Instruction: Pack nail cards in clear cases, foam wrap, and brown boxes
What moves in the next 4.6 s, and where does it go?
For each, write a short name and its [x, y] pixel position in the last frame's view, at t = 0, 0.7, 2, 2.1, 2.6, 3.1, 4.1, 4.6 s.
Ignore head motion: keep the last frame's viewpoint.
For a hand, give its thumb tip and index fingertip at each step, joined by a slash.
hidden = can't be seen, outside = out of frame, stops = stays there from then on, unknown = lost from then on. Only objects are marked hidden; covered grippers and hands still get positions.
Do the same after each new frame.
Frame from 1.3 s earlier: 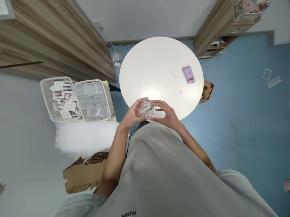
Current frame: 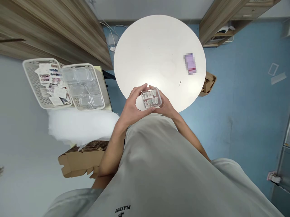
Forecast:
clear plastic case with nail card: [151, 98] [147, 104] [149, 105] [149, 105] [148, 102] [145, 99] [131, 91] [135, 86]
left hand: [158, 109]/[150, 83] [150, 114]/[148, 92] [147, 119]/[147, 94] [147, 119]/[147, 94] [147, 113]/[146, 93] [144, 104]/[143, 89] [133, 93]/[128, 89] [134, 90]/[128, 87]
right hand: [147, 110]/[147, 84] [148, 114]/[145, 94] [170, 83]/[149, 91] [170, 83]/[149, 91] [159, 92]/[148, 92] [148, 108]/[144, 93] [145, 99]/[146, 88] [157, 102]/[158, 97]

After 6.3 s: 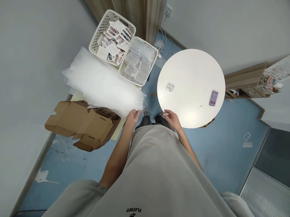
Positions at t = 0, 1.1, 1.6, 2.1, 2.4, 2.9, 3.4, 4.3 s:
white foam wrap sheet: hidden hidden hidden [113, 92] [113, 91] [152, 92] [187, 106] [186, 102]
right hand: [163, 114]/[163, 111] [169, 115]/[167, 111] [178, 113]/[175, 110] [180, 112]/[177, 109] [178, 111]/[175, 109] [182, 101]/[173, 104] [202, 103]/[191, 103] [190, 109]/[190, 111]

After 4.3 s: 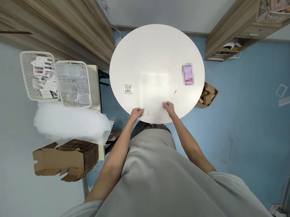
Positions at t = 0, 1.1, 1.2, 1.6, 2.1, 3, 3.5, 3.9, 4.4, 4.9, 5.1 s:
clear plastic case with nail card: [128, 89] [132, 90] [137, 93] [149, 103] [151, 103] [147, 103] hidden hidden hidden hidden hidden
white foam wrap sheet: [154, 96] [157, 97] [156, 96] [156, 94] [156, 95] [150, 92] stops
left hand: [144, 109]/[142, 112] [134, 96]/[132, 87] [136, 99]/[135, 89] [147, 108]/[149, 98] [149, 108]/[151, 99] [143, 108]/[144, 103] [146, 103]/[146, 106] [148, 105]/[146, 107] [145, 104]/[145, 104] [144, 103]/[143, 104] [144, 104]/[142, 104]
right hand: [162, 102]/[164, 105] [164, 109]/[164, 110] [164, 108]/[164, 109] [166, 103]/[166, 103] [164, 108]/[165, 109] [146, 108]/[147, 109] [153, 104]/[154, 104] [152, 106]/[152, 103] [152, 106]/[153, 100] [150, 108]/[147, 102] [150, 107]/[147, 104]

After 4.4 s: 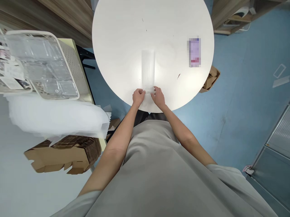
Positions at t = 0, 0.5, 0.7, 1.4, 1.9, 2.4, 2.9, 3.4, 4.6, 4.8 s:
white foam wrap sheet: [148, 78] [148, 79] [148, 79] [148, 76] [148, 78] [149, 76] [146, 77] [145, 79] [141, 75] [143, 77]
left hand: [144, 91]/[143, 91] [142, 90]/[142, 92] [142, 91]/[140, 91] [150, 96]/[149, 86] [142, 97]/[146, 85] [145, 91]/[147, 85] [147, 86]/[143, 85] [146, 88]/[144, 90] [145, 87]/[148, 83] [147, 91]/[147, 83]
right hand: [152, 93]/[153, 86] [150, 96]/[146, 89] [150, 95]/[147, 91] [150, 96]/[148, 89] [150, 91]/[150, 87] [152, 89]/[150, 86] [152, 86]/[154, 90] [152, 89]/[154, 91] [143, 83]/[141, 80] [147, 89]/[144, 82]

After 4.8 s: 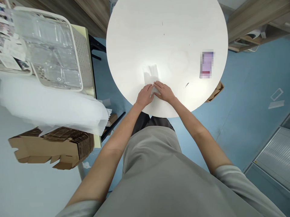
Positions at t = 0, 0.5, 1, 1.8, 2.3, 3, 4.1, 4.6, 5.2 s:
white foam wrap sheet: [152, 80] [152, 82] [153, 78] [149, 84] [150, 87] [140, 88] [124, 64] [127, 64] [127, 64]
flat brown cardboard box blank: [44, 151] [44, 151] [44, 151] [44, 151] [44, 151] [44, 151] [44, 151] [44, 151] [53, 149]
left hand: [153, 94]/[155, 86] [152, 95]/[153, 86] [148, 82]/[148, 85] [148, 87]/[146, 81] [151, 90]/[149, 89] [140, 92]/[136, 90] [115, 70]/[113, 68] [44, 127]/[43, 122] [77, 147]/[77, 144]
right hand: [154, 92]/[151, 85] [153, 94]/[154, 86] [153, 78]/[155, 75] [153, 88]/[154, 83] [151, 90]/[152, 93] [141, 92]/[144, 91] [131, 66]/[132, 64] [114, 101]/[118, 102] [87, 123]/[95, 121]

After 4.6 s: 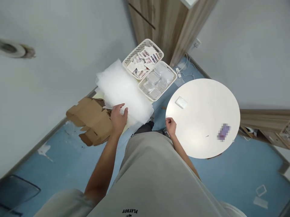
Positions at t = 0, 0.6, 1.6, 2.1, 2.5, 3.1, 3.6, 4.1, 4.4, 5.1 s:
flat brown cardboard box blank: [90, 121] [93, 121] [91, 115] [86, 117] [88, 114] [91, 118] [94, 120] [82, 128] [50, 128] [190, 125]
left hand: [127, 109]/[126, 105] [114, 131]/[112, 128] [109, 130]/[107, 128] [92, 134]/[89, 132] [96, 132]/[93, 129] [102, 136]/[105, 130] [107, 133]/[113, 128] [79, 139]/[87, 133] [6, 170]/[18, 157] [182, 139]/[180, 142]
right hand: [167, 118]/[166, 120] [152, 122]/[152, 123] [168, 134]/[166, 134] [174, 139]/[172, 139] [180, 140]/[176, 140] [166, 142]/[164, 142] [115, 140]/[112, 136] [120, 136]/[116, 132] [116, 137]/[113, 132] [195, 137]/[193, 136]

